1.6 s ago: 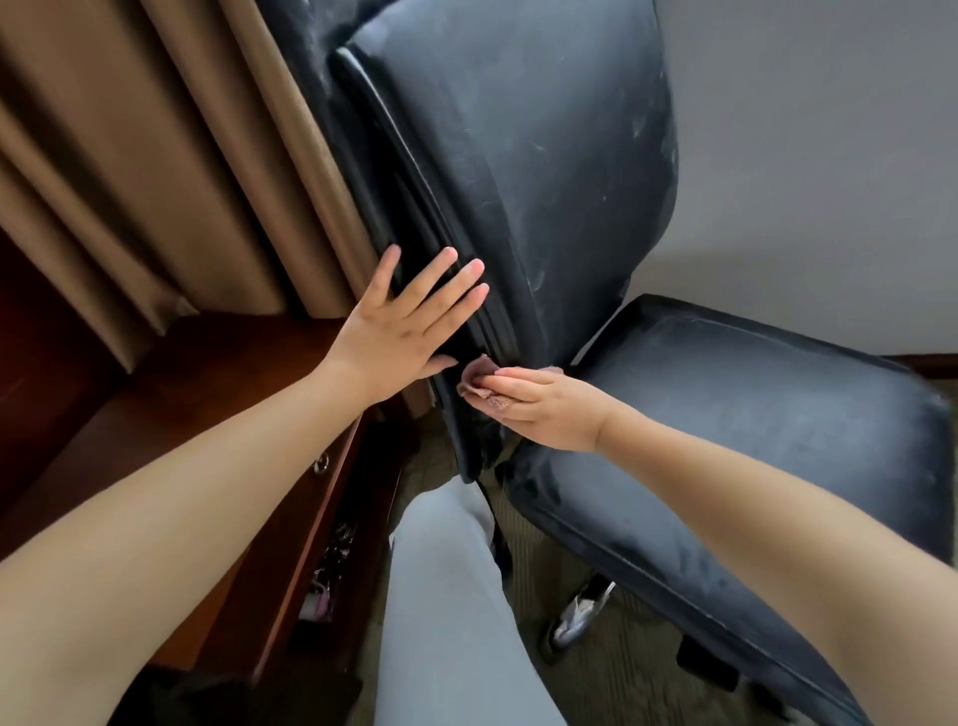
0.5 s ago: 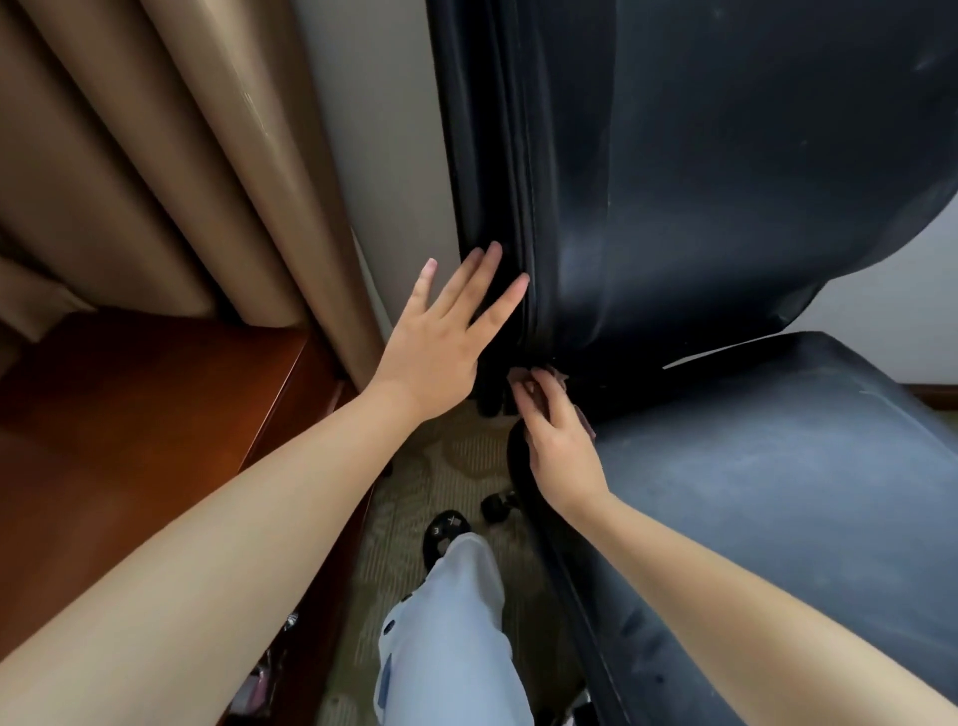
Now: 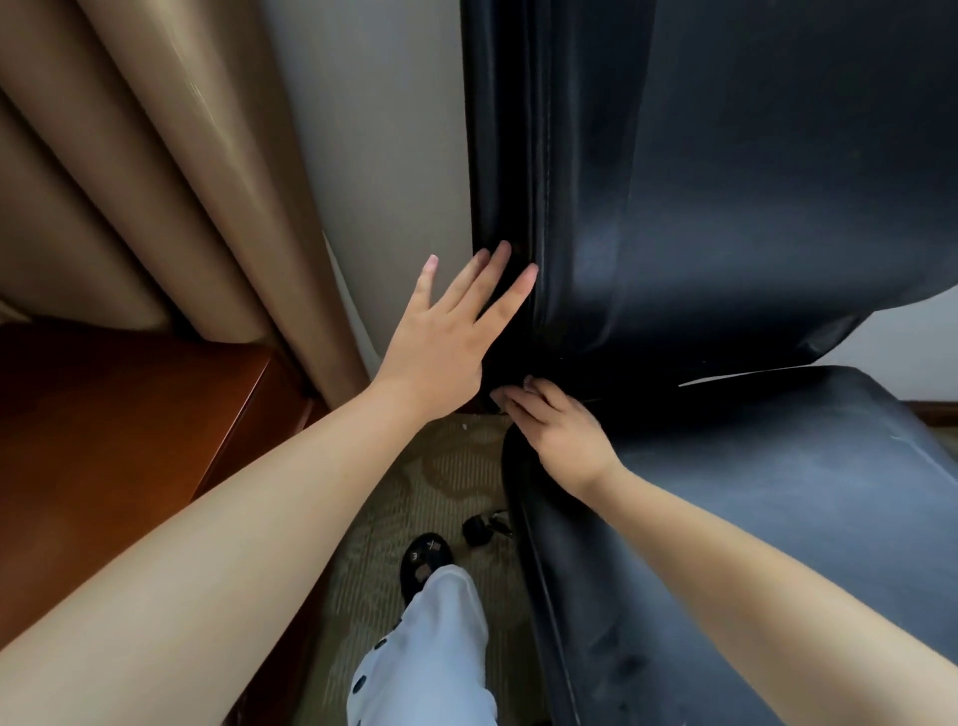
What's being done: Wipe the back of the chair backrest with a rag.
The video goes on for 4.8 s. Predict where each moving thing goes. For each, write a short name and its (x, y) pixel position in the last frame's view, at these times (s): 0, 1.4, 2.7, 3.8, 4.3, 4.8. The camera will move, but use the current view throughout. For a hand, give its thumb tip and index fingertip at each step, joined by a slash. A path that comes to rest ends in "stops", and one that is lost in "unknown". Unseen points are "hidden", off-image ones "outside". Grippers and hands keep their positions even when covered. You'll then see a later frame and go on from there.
purple-brown rag: (524, 389) (532, 365) (524, 375) (567, 494) (577, 713) (596, 671)
black leather office chair: (711, 367) (712, 376) (715, 371) (732, 390) stops
left hand: (466, 344)/(527, 265) (569, 476)/(535, 420) (574, 466)/(546, 414) (470, 618)/(473, 620) (493, 700)/(492, 694) (497, 718)/(492, 699)
right hand: (526, 419)/(505, 397) (554, 382)/(534, 373) (539, 378)/(524, 372) (540, 559)/(528, 557) outside outside

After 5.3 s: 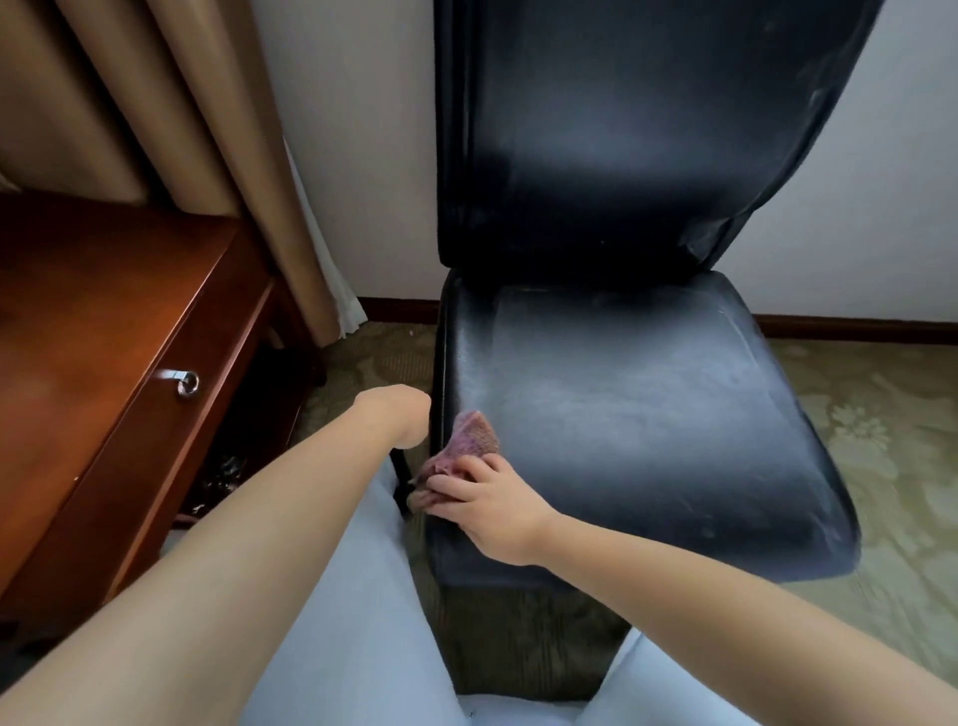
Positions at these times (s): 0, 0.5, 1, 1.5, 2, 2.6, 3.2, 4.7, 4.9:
purple-brown rag: (461, 448) (481, 404) (485, 298) (578, 257) (606, 258) (670, 265) (740, 267) (882, 91) (862, 127)
left hand: (405, 417)/(412, 412) (420, 412)/(415, 398) (435, 319)/(421, 290) (500, 283)/(486, 263) (519, 281)/(501, 260) (592, 282)/(584, 262) (671, 300)/(655, 278) (788, 108)/(793, 40) (783, 132)/outside
right hand: (456, 526)/(423, 514) (457, 452)/(436, 437) (460, 323)/(448, 315) (563, 267)/(558, 252) (591, 264)/(583, 250) (657, 268)/(651, 258) (727, 268)/(744, 261) (916, 63)/(936, 55) (897, 94)/(910, 93)

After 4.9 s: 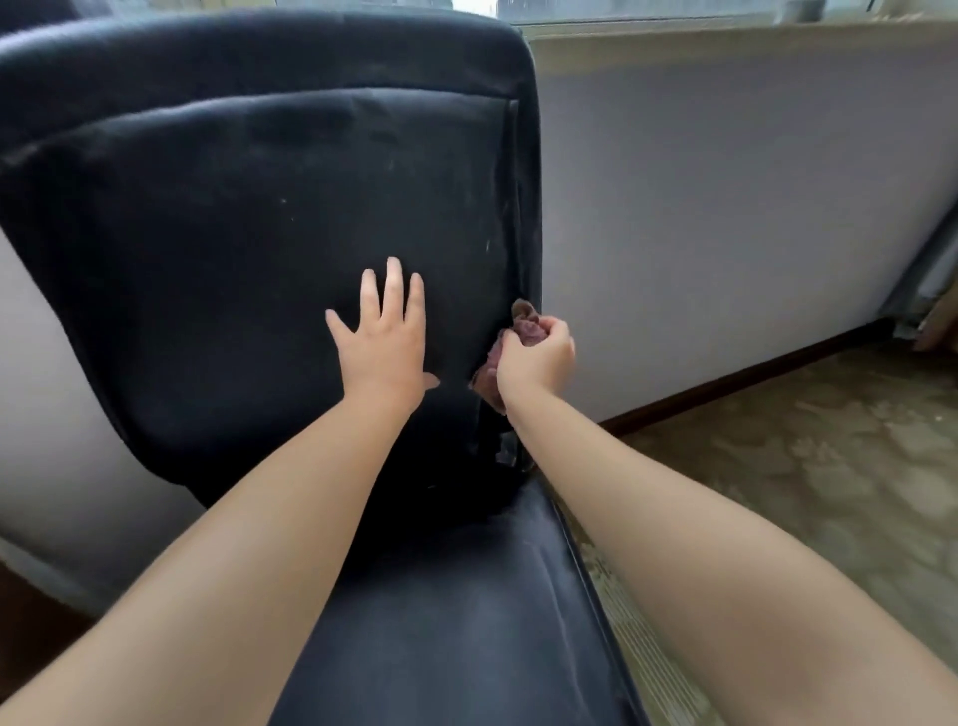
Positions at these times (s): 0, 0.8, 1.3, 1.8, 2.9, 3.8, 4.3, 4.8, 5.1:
purple-brown rag: (506, 353) (490, 221) (500, 168) (478, 120) (429, 83) (184, 105) (81, 133) (167, 102) (259, 94)
left hand: (440, 376)/(408, 266) (435, 332)/(407, 203) (444, 302)/(405, 166) (339, 264)/(280, 135) (340, 239)/(272, 109) (170, 323)/(92, 250) (116, 325)/(43, 268) (175, 250)/(98, 155) (247, 250)/(181, 150)
right hand: (515, 324)/(531, 315) (480, 224)/(489, 208) (491, 169)/(500, 157) (409, 74)/(413, 70) (398, 79)/(401, 72) (127, 108)/(140, 103) outside (149, 88)/(175, 87) (251, 87)/(271, 79)

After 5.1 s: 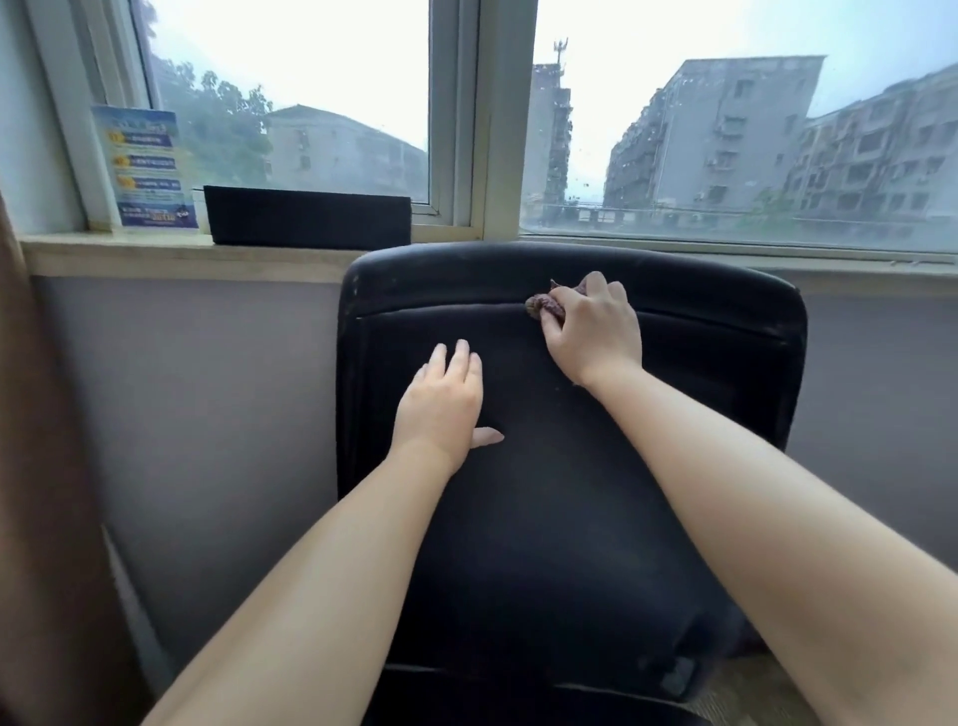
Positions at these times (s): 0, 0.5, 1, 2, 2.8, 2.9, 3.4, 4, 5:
purple-brown rag: (546, 305) (719, 334) (759, 375) (748, 588) (730, 628) (729, 613) (676, 657) (671, 677) (669, 683)
left hand: (502, 424)/(475, 338) (624, 455)/(606, 344) (696, 463)/(667, 395) (718, 526)/(702, 471) (715, 525)/(695, 470) (717, 525)/(697, 469) (707, 523)/(703, 473) (696, 569)/(692, 514) (690, 574)/(685, 521)
right hand: (548, 303)/(555, 294) (724, 327)/(730, 319) (773, 370)/(767, 364) (761, 595)/(731, 587) (730, 629)/(708, 626) (746, 621)/(731, 623) (685, 663)/(694, 657) (687, 692)/(691, 671) (697, 684)/(696, 680)

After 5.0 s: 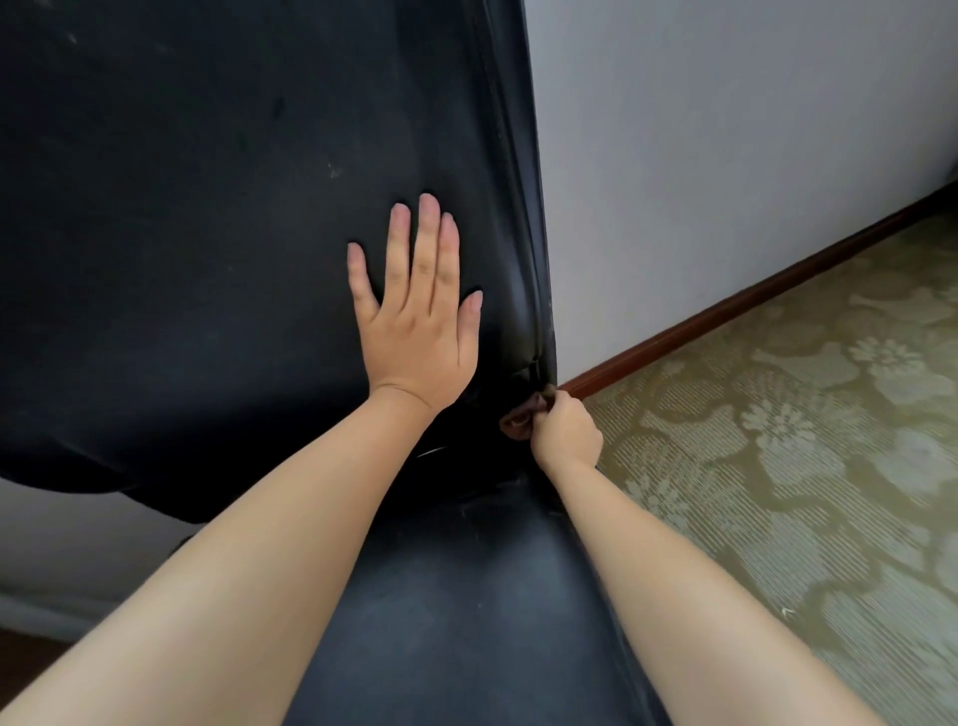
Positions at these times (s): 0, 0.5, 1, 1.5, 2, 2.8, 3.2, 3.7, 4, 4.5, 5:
purple-brown rag: (525, 415) (527, 432) (586, 522) (579, 495) (546, 449) (627, 612) (598, 529) (657, 644) (681, 709) (633, 545) (710, 542)
black leather office chair: (322, 389) (322, 389) (322, 389) (322, 389) (322, 389) (322, 389) (322, 389) (322, 389) (322, 389) (325, 667) (361, 635)
left hand: (467, 283)/(431, 210) (481, 330)/(437, 249) (489, 381)/(461, 274) (490, 415)/(482, 322) (492, 433)/(493, 348) (553, 591)/(549, 503) (557, 579)/(545, 520) outside/(601, 654) outside/(612, 717) (624, 658)/(579, 587) (615, 609)/(570, 550)
right hand: (550, 404)/(553, 401) (546, 445)/(549, 429) (597, 558)/(594, 523) (588, 508)/(611, 467) (564, 456)/(574, 446) (658, 640)/(664, 601) (628, 552)/(631, 526) (678, 682)/(671, 627) outside/(711, 705) (660, 571)/(659, 550) (730, 568)/(734, 560)

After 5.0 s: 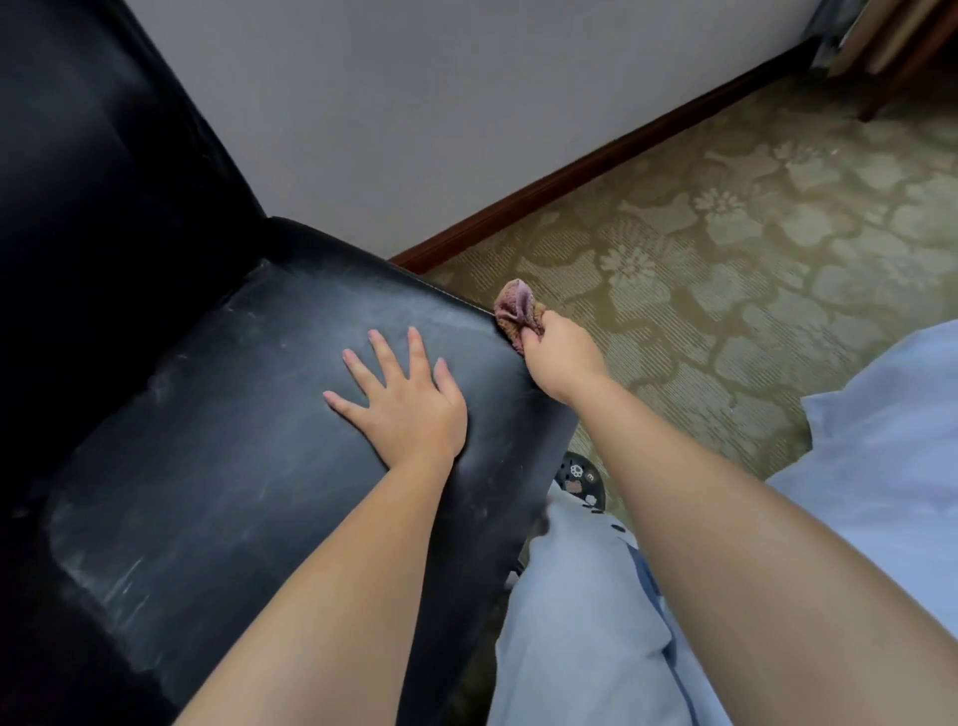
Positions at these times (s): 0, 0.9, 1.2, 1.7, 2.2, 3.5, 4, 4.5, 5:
purple-brown rag: (518, 311) (549, 340) (538, 368) (393, 428) (218, 572) (23, 622) outside outside (71, 523)
black leather office chair: (180, 352) (180, 342) (178, 348) (85, 379) outside stops
left hand: (435, 359)/(404, 324) (438, 385)/(416, 343) (438, 392)/(416, 350) (364, 481)/(346, 428) (143, 621)/(190, 592) outside outside outside outside
right hand: (528, 325)/(538, 326) (563, 353)/(568, 365) (544, 388)/(554, 363) (415, 442)/(420, 388) (235, 579)/(240, 555) (98, 544)/(85, 539) (79, 562)/(88, 545) outside (105, 371)/(78, 364)

